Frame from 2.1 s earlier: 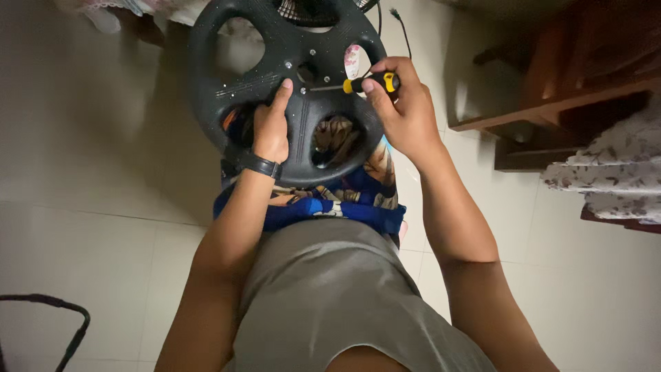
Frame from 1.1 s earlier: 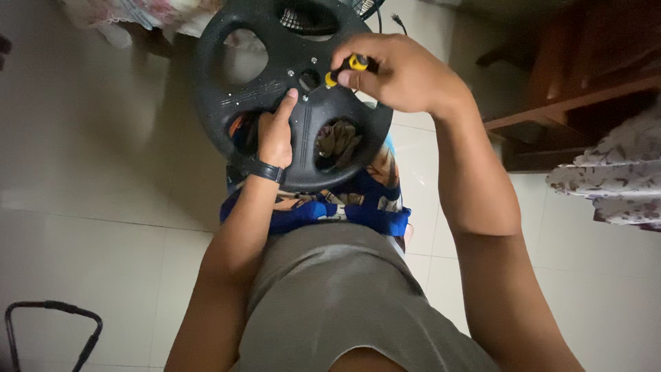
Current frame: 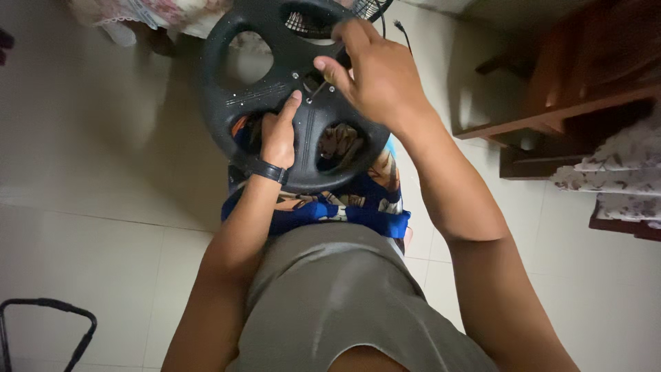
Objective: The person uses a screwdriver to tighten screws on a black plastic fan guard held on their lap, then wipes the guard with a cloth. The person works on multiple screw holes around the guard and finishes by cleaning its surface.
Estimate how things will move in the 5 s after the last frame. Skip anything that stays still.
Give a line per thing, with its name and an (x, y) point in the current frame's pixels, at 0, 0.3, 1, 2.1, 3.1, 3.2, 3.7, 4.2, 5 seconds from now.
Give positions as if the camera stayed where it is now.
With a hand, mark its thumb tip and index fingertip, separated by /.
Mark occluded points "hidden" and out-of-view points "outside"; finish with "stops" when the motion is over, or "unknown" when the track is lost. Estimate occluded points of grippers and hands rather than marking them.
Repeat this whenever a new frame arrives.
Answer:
right hand: (327, 67)/(336, 33) (316, 72)/(325, 49) (333, 81)/(339, 57) (322, 77)/(333, 49) (326, 61)/(346, 42) (329, 73)/(344, 42) (335, 79)/(344, 40) (327, 78)/(334, 32) (320, 60)/(339, 34)

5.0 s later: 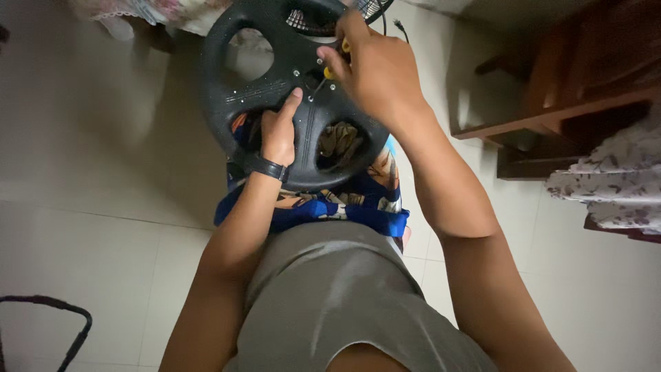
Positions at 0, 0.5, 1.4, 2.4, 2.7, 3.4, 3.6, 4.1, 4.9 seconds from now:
left hand: (295, 94)/(298, 92) (299, 92)/(299, 94) (297, 92)/(300, 93) (297, 92)/(300, 91) (294, 91)/(300, 90) (295, 93)/(299, 93) (293, 93)/(298, 94) (294, 92)/(299, 90) (315, 89)/(312, 58)
right hand: (322, 58)/(341, 31) (314, 65)/(334, 36) (322, 70)/(330, 27) (336, 85)/(339, 43) (319, 67)/(341, 45) (341, 90)/(332, 53) (330, 70)/(338, 45) (328, 71)/(342, 45) (325, 66)/(329, 32)

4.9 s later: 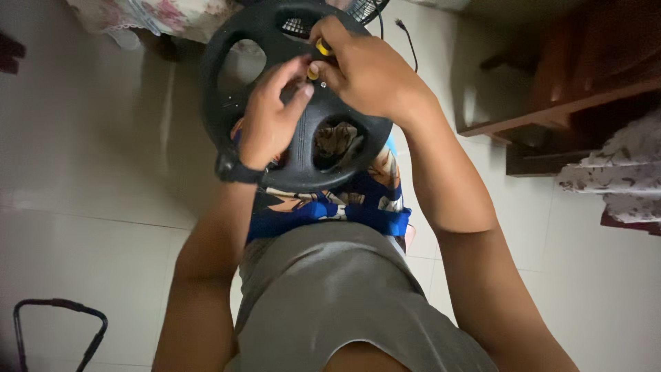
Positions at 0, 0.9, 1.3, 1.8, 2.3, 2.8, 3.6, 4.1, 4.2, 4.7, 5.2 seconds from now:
round black plastic fan base: (302, 83) (300, 82) (299, 82) (297, 84) (294, 82) (291, 77) (291, 86) (290, 81) (293, 76) (290, 87) (271, 107)
yellow and black screwdriver: (316, 65) (322, 52) (309, 61) (312, 63) (306, 59) (315, 67) (323, 102) (303, 90) (314, 86) (293, 73) (271, 95)
left hand: (308, 92)/(304, 61) (315, 68)/(318, 51) (305, 77)/(307, 56) (311, 77)/(312, 57) (309, 70)/(312, 50) (263, 95)/(264, 81) (214, 172)/(221, 180) (240, 192)/(238, 191) (248, 207)/(247, 209) (246, 198)/(245, 203) (235, 178)/(235, 186)
right hand: (314, 68)/(316, 34) (304, 49)/(334, 6) (316, 72)/(303, 32) (319, 74)/(309, 36) (307, 72)/(301, 34) (319, 76)/(317, 39) (289, 97)/(290, 90) (282, 90)/(282, 83) (284, 83)/(283, 76) (277, 51)/(275, 40) (272, 74)/(271, 58)

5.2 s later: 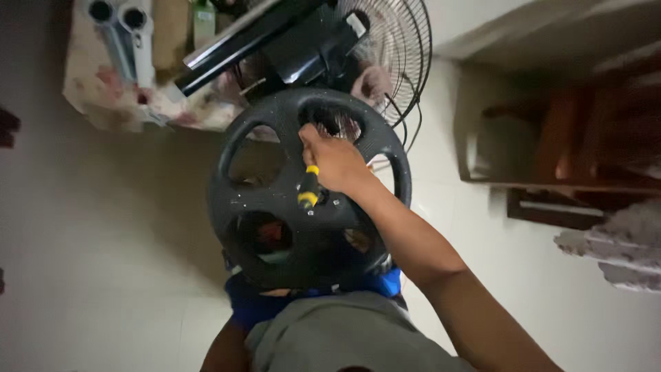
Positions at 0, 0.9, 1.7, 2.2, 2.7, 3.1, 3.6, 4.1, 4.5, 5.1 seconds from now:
round black plastic fan base: (313, 193) (319, 183) (333, 141) (344, 146) (347, 141) (360, 141) (349, 142) (346, 144) stops
yellow and black screwdriver: (311, 179) (316, 174) (326, 115) (336, 118) (356, 124) (420, 118) (424, 102) (407, 98) (393, 93) (389, 91)
left hand: (267, 239)/(266, 244) (256, 225)/(255, 234) (234, 226)/(230, 229) (243, 268)/(246, 260) (368, 137)/(368, 123) (392, 143)/(399, 113) (350, 141)/(354, 113) (345, 137)/(349, 111) stops
right hand: (311, 159)/(308, 143) (316, 143)/(314, 126) (330, 96)/(330, 83) (343, 99)/(341, 90) (341, 142)/(342, 137) (410, 120)/(411, 104) (438, 90)/(435, 86) (410, 82)/(412, 79) (393, 79)/(394, 73) (391, 78)/(391, 70)

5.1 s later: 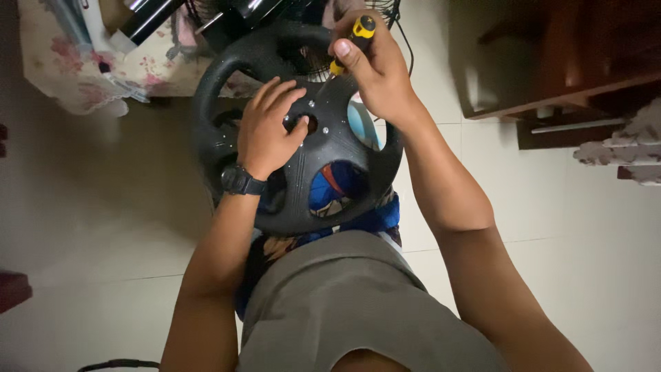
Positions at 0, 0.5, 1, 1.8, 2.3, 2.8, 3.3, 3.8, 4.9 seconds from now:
yellow and black screwdriver: (342, 61) (334, 58) (315, 59) (312, 63) (314, 62) (305, 68) (314, 66) (320, 68) (315, 79)
left hand: (303, 119)/(302, 91) (315, 83)/(317, 76) (306, 79)/(310, 73) (302, 77)/(304, 70) (312, 87)/(312, 80) (312, 89)/(315, 85) (314, 89)/(317, 90) (315, 92)/(314, 86) (310, 98)/(314, 96)
right hand: (340, 45)/(341, 35) (325, 49)/(322, 38) (304, 50)/(301, 32) (298, 40)/(297, 43) (308, 53)/(301, 19) (291, 61)/(294, 31) (314, 42)/(293, 25) (305, 38)/(312, 31) (320, 78)/(310, 38)

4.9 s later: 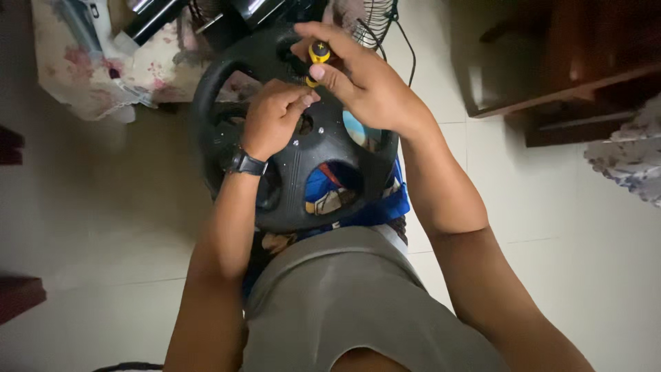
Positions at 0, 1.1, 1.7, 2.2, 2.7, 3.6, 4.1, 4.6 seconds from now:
right hand: (319, 73)/(308, 35) (312, 81)/(311, 41) (304, 67)/(309, 32) (299, 56)/(315, 22) (297, 47)/(324, 18) (301, 51)/(302, 17) (300, 58)/(302, 22) (316, 75)/(322, 35)

